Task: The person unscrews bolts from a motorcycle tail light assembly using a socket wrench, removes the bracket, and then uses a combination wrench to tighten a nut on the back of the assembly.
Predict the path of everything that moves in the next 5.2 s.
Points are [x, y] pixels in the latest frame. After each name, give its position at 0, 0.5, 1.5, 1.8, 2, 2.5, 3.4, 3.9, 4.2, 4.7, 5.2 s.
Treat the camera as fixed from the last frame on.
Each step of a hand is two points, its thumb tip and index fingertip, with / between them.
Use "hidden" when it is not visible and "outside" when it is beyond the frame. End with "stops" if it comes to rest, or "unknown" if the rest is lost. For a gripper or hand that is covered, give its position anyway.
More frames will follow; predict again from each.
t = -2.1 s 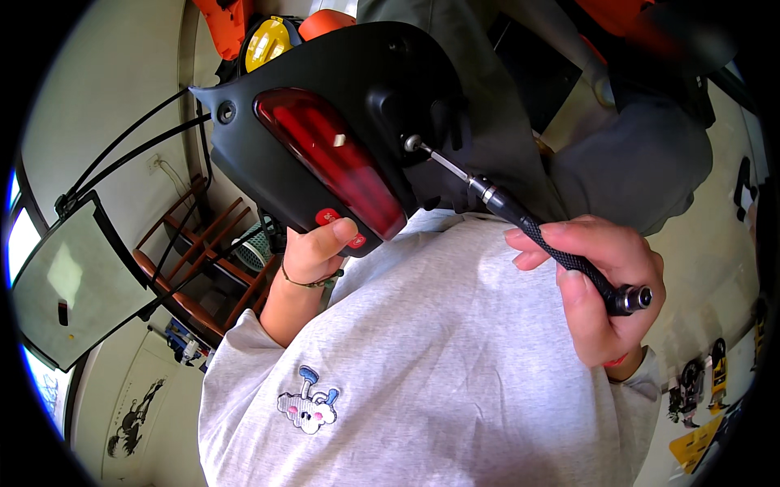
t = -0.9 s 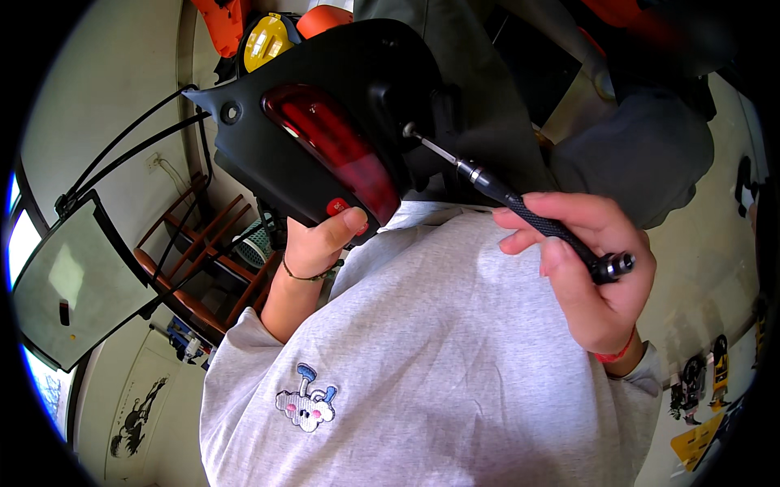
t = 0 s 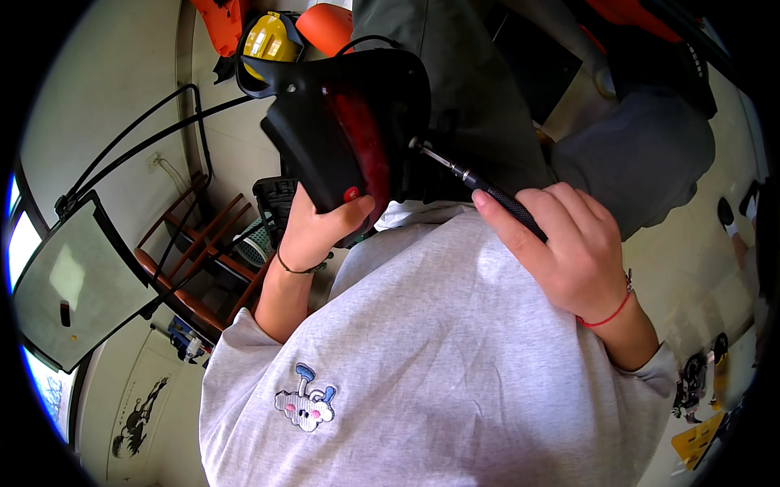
black tail light assembly with red lens: [345, 128] [373, 199] [471, 239] [479, 242] [466, 230] [468, 235] [464, 235] [462, 231] [466, 234] [460, 229] [471, 199]
black-handled socket wrench with screwdriver bit: [487, 191] [507, 203] hidden hidden hidden hidden hidden hidden hidden hidden [549, 220]
left hand: [358, 213]/[359, 184] [388, 233]/[378, 198] [427, 265]/[415, 214] [430, 270]/[423, 221] [416, 243]/[409, 213] [420, 261]/[416, 216] [416, 252]/[405, 212] [415, 246]/[405, 207] [417, 245]/[411, 206] [420, 245]/[412, 201] [450, 268]/[441, 184]
right hand: [515, 225]/[493, 189] [536, 229]/[515, 185] [581, 232]/[583, 181] [589, 223]/[584, 163] [570, 245]/[539, 194] [626, 217]/[600, 192] [550, 243]/[541, 222] [548, 249]/[550, 226] [535, 254]/[537, 235] [543, 252]/[536, 234] [543, 235]/[536, 215]

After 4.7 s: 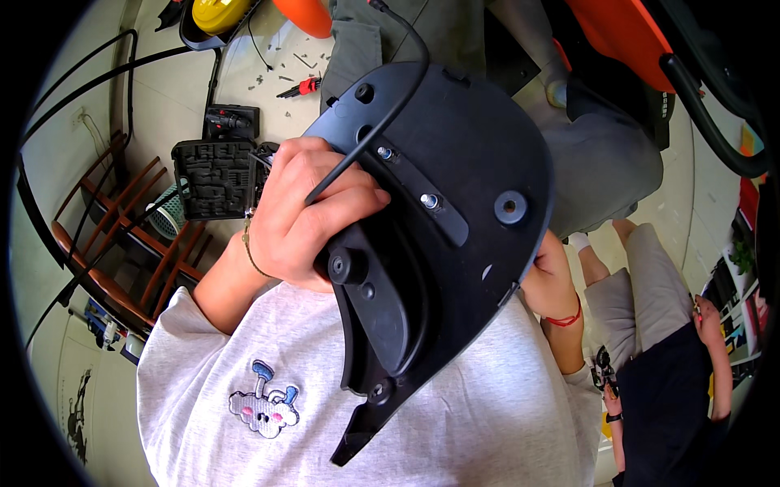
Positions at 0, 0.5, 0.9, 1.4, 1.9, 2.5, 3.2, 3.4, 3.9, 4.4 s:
black tail light assembly with red lens: [424, 225] [435, 193] [467, 163] [346, 170] [308, 190] [415, 164] [433, 151] [434, 144] [415, 122] [468, 113]
black-handled socket wrench with screwdriver bit: hidden [501, 220] [464, 206] [411, 187] [426, 175] [492, 161] hidden hidden hidden hidden
left hand: [374, 237]/[376, 189] [400, 262]/[407, 173] [437, 241]/[434, 144] [340, 230]/[331, 187] [339, 246]/[337, 206] [414, 233]/[389, 167] [435, 224]/[410, 154] [437, 212]/[415, 145] [430, 180]/[406, 123] [453, 161]/[459, 139]
right hand: [496, 253]/[490, 233] [493, 234]/[488, 213] [521, 208]/[527, 185] [427, 218]/[416, 180] [432, 199]/[426, 169] [455, 166]/[447, 155] [495, 171]/[489, 127] [499, 157]/[493, 118] [572, 122]/[551, 112] [574, 154]/[551, 135]

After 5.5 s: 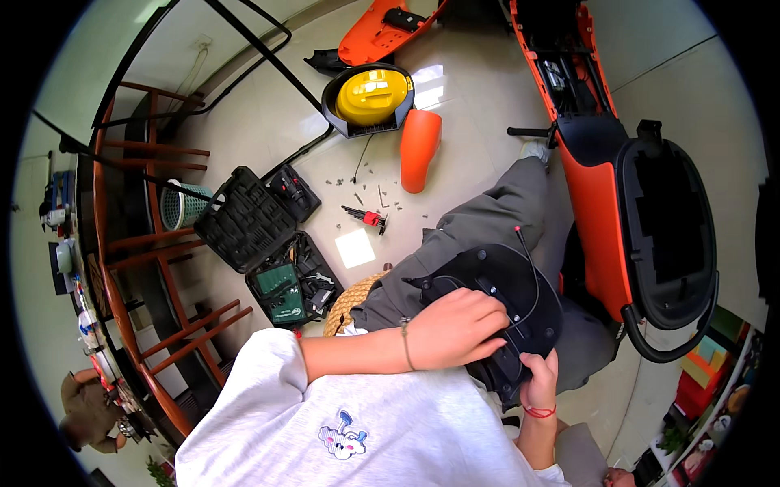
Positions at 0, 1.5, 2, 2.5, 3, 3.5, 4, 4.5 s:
black tail light assembly with red lens: [506, 310] [492, 294] [508, 315] [468, 294] [450, 316] [419, 254] [378, 224] [398, 242]
black-handled socket wrench with screwdriver bit: hidden [475, 389] [510, 384] [498, 349] hidden hidden hidden hidden
left hand: [496, 343]/[501, 325] [463, 329]/[476, 296] [454, 358]/[507, 331] [438, 234]/[488, 241] [436, 243]/[472, 253] [441, 191]/[443, 183] [405, 150]/[401, 148] [445, 177]/[425, 165]
right hand: [524, 357]/[529, 323] [488, 354]/[497, 316] [533, 342]/[510, 332] [487, 362]/[496, 340] [486, 348]/[492, 325] [556, 399]/[551, 397] [490, 382]/[487, 381] [488, 376]/[482, 379]

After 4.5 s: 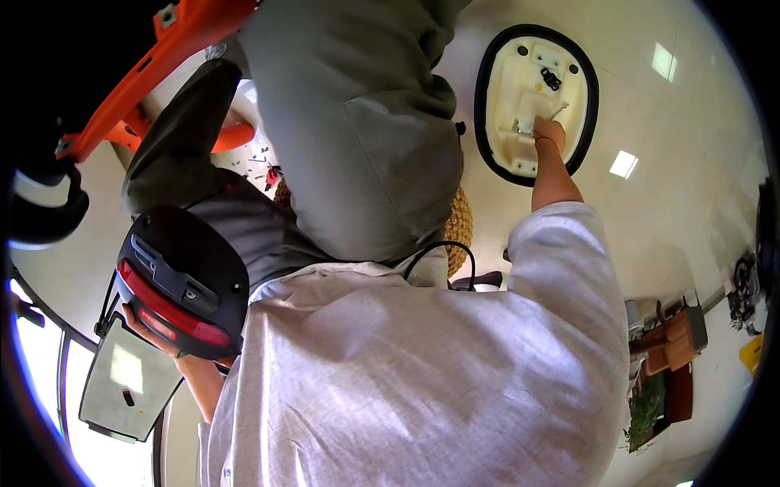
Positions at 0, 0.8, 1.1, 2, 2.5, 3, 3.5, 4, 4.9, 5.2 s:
black tail light assembly with red lens: [183, 282] [185, 313] [205, 275] [204, 286] [208, 280] [202, 287] stops
black-handled socket wrench with screwdriver bit: hidden [178, 308] [216, 265] [179, 277] [165, 262] [164, 272] [191, 275] [217, 253] [228, 257] [227, 236]
silver combination wrench: [552, 117] [367, 156] [249, 242] [247, 273] [236, 267] [236, 267] [228, 275] [252, 296] [278, 301] [268, 294]
left hand: [126, 306]/[137, 276] [227, 337]/[194, 315] [244, 290]/[235, 277] [220, 288]/[189, 291] [203, 269]/[175, 267] [202, 280]/[177, 282] [231, 289]/[210, 296] [260, 285]/[234, 285] [272, 284]/[250, 281] [264, 286]/[257, 285]
right hand: [539, 122]/[541, 129] [379, 214]/[372, 194] [270, 274]/[268, 266] [259, 282]/[253, 276] [247, 278]/[240, 272] [247, 278]/[241, 273] [245, 287]/[231, 282] [248, 290]/[210, 277] [225, 280]/[226, 269] [236, 247]/[225, 237]

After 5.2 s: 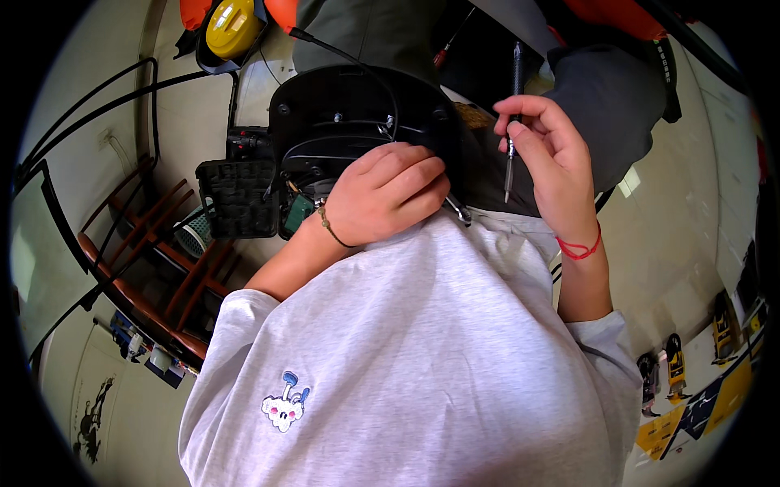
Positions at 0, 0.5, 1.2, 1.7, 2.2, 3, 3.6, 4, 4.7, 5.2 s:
black tail light assembly with red lens: [361, 131] [373, 133] [377, 158] [411, 158] [354, 214] [286, 190] [313, 194] [320, 195] [404, 188] [421, 201]
black-handled socket wrench with screwdriver bit: [514, 112] [471, 107] [481, 151] [520, 177] [578, 171] [455, 94] [464, 123] [467, 132] [504, 182] [517, 188]
silver combination wrench: [448, 201] [391, 213] [310, 209] [263, 223] [236, 203] [198, 104] [220, 96] [230, 89] [375, 64] [433, 90]
left hand: [428, 191]/[442, 182] [400, 199]/[406, 179] [255, 211]/[278, 205] [343, 182]/[333, 110] [295, 180]/[286, 167] [220, 124]/[242, 100] [255, 108]/[271, 100] [273, 99]/[283, 94] [433, 107]/[430, 89] [472, 140]/[464, 110]
right hand: [511, 128]/[498, 109] [445, 125]/[447, 104] [442, 191]/[460, 147] [465, 208]/[493, 176] [611, 145]/[548, 140] [501, 88]/[500, 56] [519, 119]/[518, 102] [524, 128]/[521, 111] [509, 204]/[492, 188] [505, 189]/[495, 177]

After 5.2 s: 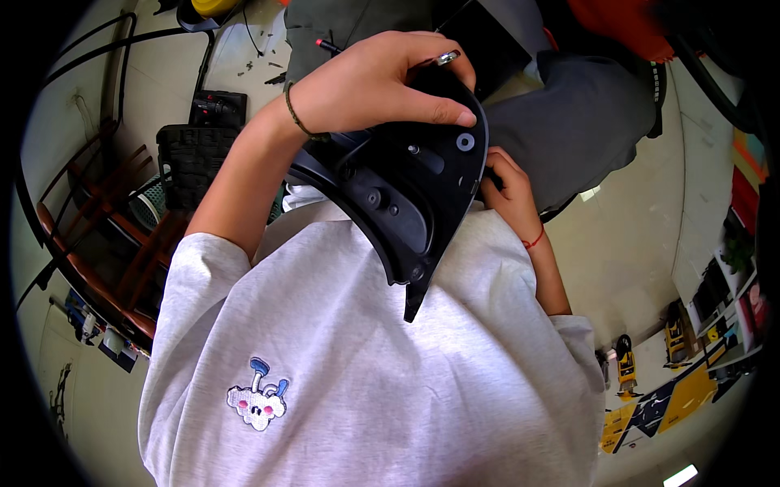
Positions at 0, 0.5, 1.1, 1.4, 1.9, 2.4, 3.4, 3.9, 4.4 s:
black tail light assembly with red lens: [402, 177] [385, 154] stops
black-handled socket wrench with screwdriver bit: [492, 177] [493, 176] [482, 172] [479, 171] [478, 170] [478, 170] [475, 168] [463, 178] [474, 180]
silver combination wrench: [433, 63] [285, 86] [292, 236] [355, 206] [344, 181] [330, 168] stops
left hand: [467, 119]/[460, 89] [244, 85]/[323, 50] [206, 356]/[267, 290] [356, 277]/[356, 244] [307, 236]/[330, 207] [279, 185]/[319, 169] [312, 190]/[288, 194] [306, 186]/[280, 197] [306, 185]/[283, 194]
right hand: [480, 176]/[472, 163] [469, 172]/[465, 164] [460, 177]/[459, 166] [459, 176]/[457, 165] [458, 175]/[457, 163] [458, 175]/[456, 163] [459, 173]/[456, 156] [468, 183]/[460, 160] [472, 187]/[462, 168]

